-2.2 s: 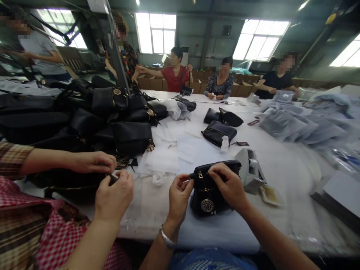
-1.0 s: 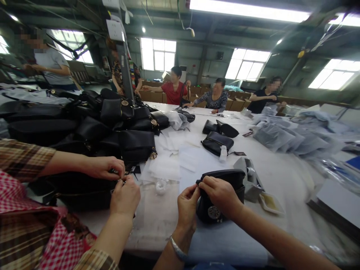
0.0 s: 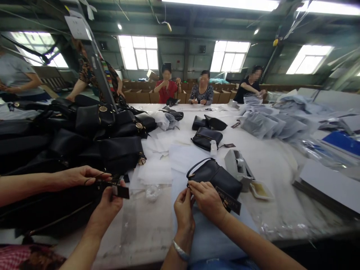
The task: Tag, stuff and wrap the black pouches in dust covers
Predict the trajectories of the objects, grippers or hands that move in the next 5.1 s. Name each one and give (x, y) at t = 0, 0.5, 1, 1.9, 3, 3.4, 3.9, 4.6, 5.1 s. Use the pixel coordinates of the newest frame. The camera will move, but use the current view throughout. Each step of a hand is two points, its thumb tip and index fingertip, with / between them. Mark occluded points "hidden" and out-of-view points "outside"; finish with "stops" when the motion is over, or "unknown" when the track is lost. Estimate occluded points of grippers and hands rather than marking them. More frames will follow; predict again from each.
black pouch with gold medallion: (217, 183) (209, 193) (213, 192) (206, 191) (206, 192) (206, 193) (202, 191) (200, 189) (198, 191)
black hang tag: (229, 201) (225, 179) (209, 156) hidden hidden hidden (179, 180) (174, 188) (173, 192)
left hand: (191, 188)/(191, 188) (183, 194)/(184, 193) (178, 188)/(179, 188) (170, 188)/(170, 185) (174, 195)/(176, 194) (174, 198)/(177, 197) (171, 192)/(164, 181) (170, 188)/(163, 181) (172, 195)/(173, 181)
right hand: (195, 192)/(188, 186) (203, 187)/(194, 184) (198, 176)/(195, 180) (178, 192)/(178, 198) (176, 191)/(174, 193) (178, 191)/(174, 192) (184, 180)/(177, 181) (176, 190)/(167, 178) (177, 192)/(163, 183)

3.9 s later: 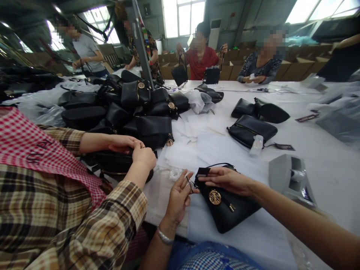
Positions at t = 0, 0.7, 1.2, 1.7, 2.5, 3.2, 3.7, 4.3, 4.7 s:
black pouch with gold medallion: (229, 200) (228, 195) (224, 196) (228, 195) (234, 189) (246, 188) stops
black hang tag: (204, 175) (196, 180) (195, 184) (178, 191) (195, 186) stops
small white tissue sheet: hidden hidden hidden hidden hidden (174, 158) (187, 154) (269, 219) (249, 223)
left hand: (193, 184)/(187, 170) (192, 180)/(186, 169) (193, 186)/(197, 173) (168, 195)/(165, 184) (211, 197)/(196, 176) (188, 159)/(190, 151) (189, 156)/(187, 147) (219, 197)/(215, 192) (222, 201)/(218, 195)
right hand: (210, 178)/(201, 175) (198, 183)/(191, 167) (199, 186)/(187, 171) (210, 166)/(208, 158) (258, 173)/(254, 167) (267, 219)/(268, 208) (242, 212)/(238, 197) (280, 228)/(274, 219) (261, 228)/(257, 224)

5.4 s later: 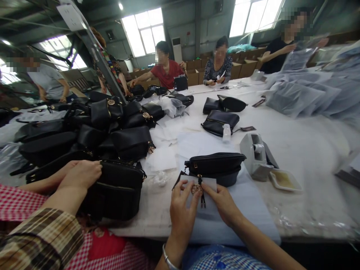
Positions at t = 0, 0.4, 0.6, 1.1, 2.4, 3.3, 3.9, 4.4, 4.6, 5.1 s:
small white tissue sheet: (199, 191) (200, 195) (203, 194) (206, 198) (195, 186) (195, 201) (195, 196) stops
left hand: (196, 192)/(192, 181) (191, 184)/(198, 186) (195, 184)/(202, 185) (199, 186)/(202, 193) (191, 193)/(189, 180) (190, 191)/(201, 198) (197, 194)/(197, 197) stops
right hand: (203, 184)/(199, 186) (204, 186)/(201, 185) (206, 185)/(205, 183) (221, 185)/(207, 187) (194, 187)/(200, 195) (198, 187)/(199, 194) (258, 169)/(256, 164) (269, 158)/(267, 159) (282, 169)/(275, 170) (263, 180)/(262, 183)

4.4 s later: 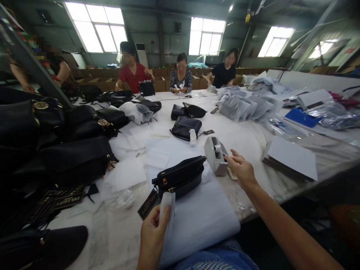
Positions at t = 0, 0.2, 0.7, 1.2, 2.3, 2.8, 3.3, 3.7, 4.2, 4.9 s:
small white tissue sheet: (167, 208) (167, 208) (168, 210) (166, 212) (170, 217) (169, 214) (169, 216) (170, 217) (167, 218) (166, 216)
left hand: (169, 208)/(171, 210) (169, 207)/(170, 209) (168, 207)/(170, 210) (169, 209)/(170, 212) (171, 211)/(174, 211) (171, 210)/(173, 212) (170, 210)/(171, 217) (171, 210)/(171, 219) (169, 232)/(169, 232) (166, 228)/(162, 221)
right hand: (226, 157)/(224, 157) (234, 165)/(230, 166) (223, 177)/(223, 179) (169, 201)/(176, 214) (174, 203)/(175, 210) (166, 202)/(165, 202) (170, 243)/(175, 241) (170, 244)/(173, 246) (182, 225)/(180, 223) (230, 163)/(229, 162)

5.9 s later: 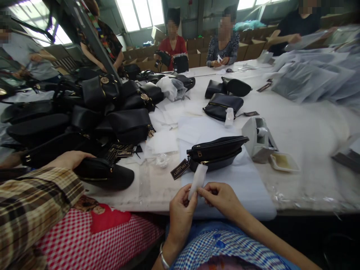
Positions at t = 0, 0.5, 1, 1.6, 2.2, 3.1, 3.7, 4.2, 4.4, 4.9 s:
black pouch with gold medallion: (217, 153) (217, 153) (217, 153) (217, 153) (214, 153) (213, 163) (213, 163) (213, 163) (213, 163) (218, 166)
small white tissue sheet: (198, 181) (199, 185) (200, 182) (199, 180) (200, 172) hidden hidden hidden hidden hidden
large white wrapping sheet: (228, 178) (228, 178) (228, 178) (228, 178) (228, 178) (228, 178) (213, 132) stops
left hand: (197, 192)/(195, 185) (196, 193)/(199, 188) (200, 190)/(194, 181) (198, 189)/(189, 177) (204, 172)/(183, 154) (180, 142)/(183, 140) (192, 134)/(196, 127) (173, 109)/(172, 103) (194, 128)/(193, 126) (198, 147)/(189, 140)
right hand: (197, 189)/(204, 200) (201, 194)/(205, 202) (203, 189)/(198, 195) (196, 181)/(195, 185) (233, 148)/(243, 125) (244, 139)/(234, 135) (226, 128)/(226, 126) (198, 115)/(198, 112) (214, 129)/(212, 126) (234, 150)/(239, 138)

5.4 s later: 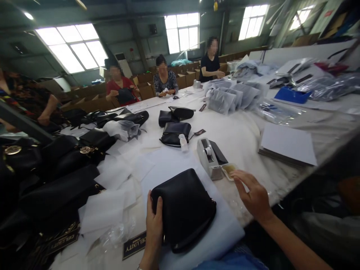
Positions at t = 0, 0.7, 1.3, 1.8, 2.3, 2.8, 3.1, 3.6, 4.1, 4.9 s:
black pouch with gold medallion: (183, 209) (186, 206) (186, 201) (186, 201) (187, 201) (186, 199) (186, 200) (187, 212) stops
large white wrapping sheet: (169, 169) (169, 169) (165, 171) (166, 170) (166, 170) (165, 170) (164, 169) (167, 173) (175, 193) (175, 197)
left hand: (157, 197)/(150, 191) (157, 198)/(150, 192) (158, 196)/(151, 192) (159, 196)/(151, 191) (158, 196)/(151, 191) (158, 196)/(151, 192) (159, 196)/(151, 192) (157, 192)/(143, 180) (162, 215)/(168, 212) (172, 220)/(176, 216)
right hand: (232, 181)/(227, 175) (172, 157)/(171, 159) (166, 158)/(165, 154) stops

